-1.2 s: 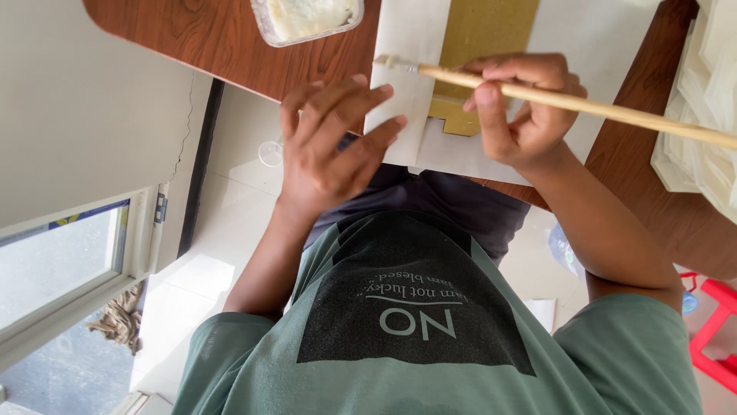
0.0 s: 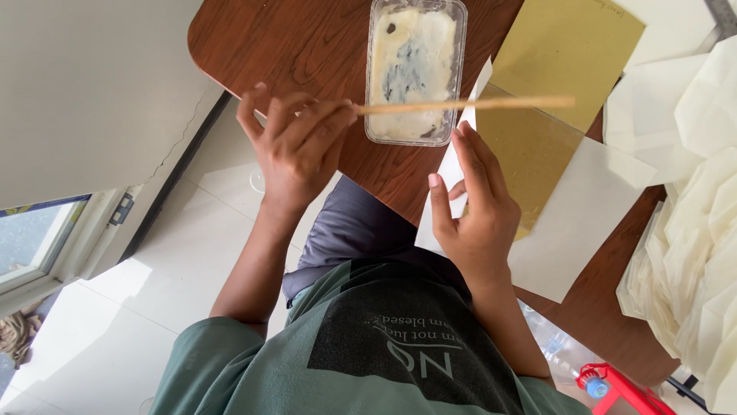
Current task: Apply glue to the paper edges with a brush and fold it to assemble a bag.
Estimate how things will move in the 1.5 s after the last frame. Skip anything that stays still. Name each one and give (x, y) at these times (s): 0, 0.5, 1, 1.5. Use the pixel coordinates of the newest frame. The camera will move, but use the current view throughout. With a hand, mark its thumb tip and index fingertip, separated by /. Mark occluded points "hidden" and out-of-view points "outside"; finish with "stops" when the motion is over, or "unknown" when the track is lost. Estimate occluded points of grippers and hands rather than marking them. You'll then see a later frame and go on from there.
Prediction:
wooden glue brush: (409, 107) (400, 57) (393, 69) (393, 69)
white paper sheet: (530, 202) (541, 182) (561, 199) (552, 207)
left hand: (349, 110)/(352, 115) (351, 74)/(349, 77) (451, 200)/(455, 189) (471, 206)/(477, 187)
right hand: (439, 172)/(461, 132) (468, 199)/(468, 183) (489, 210)/(487, 199) (505, 229)/(519, 204)

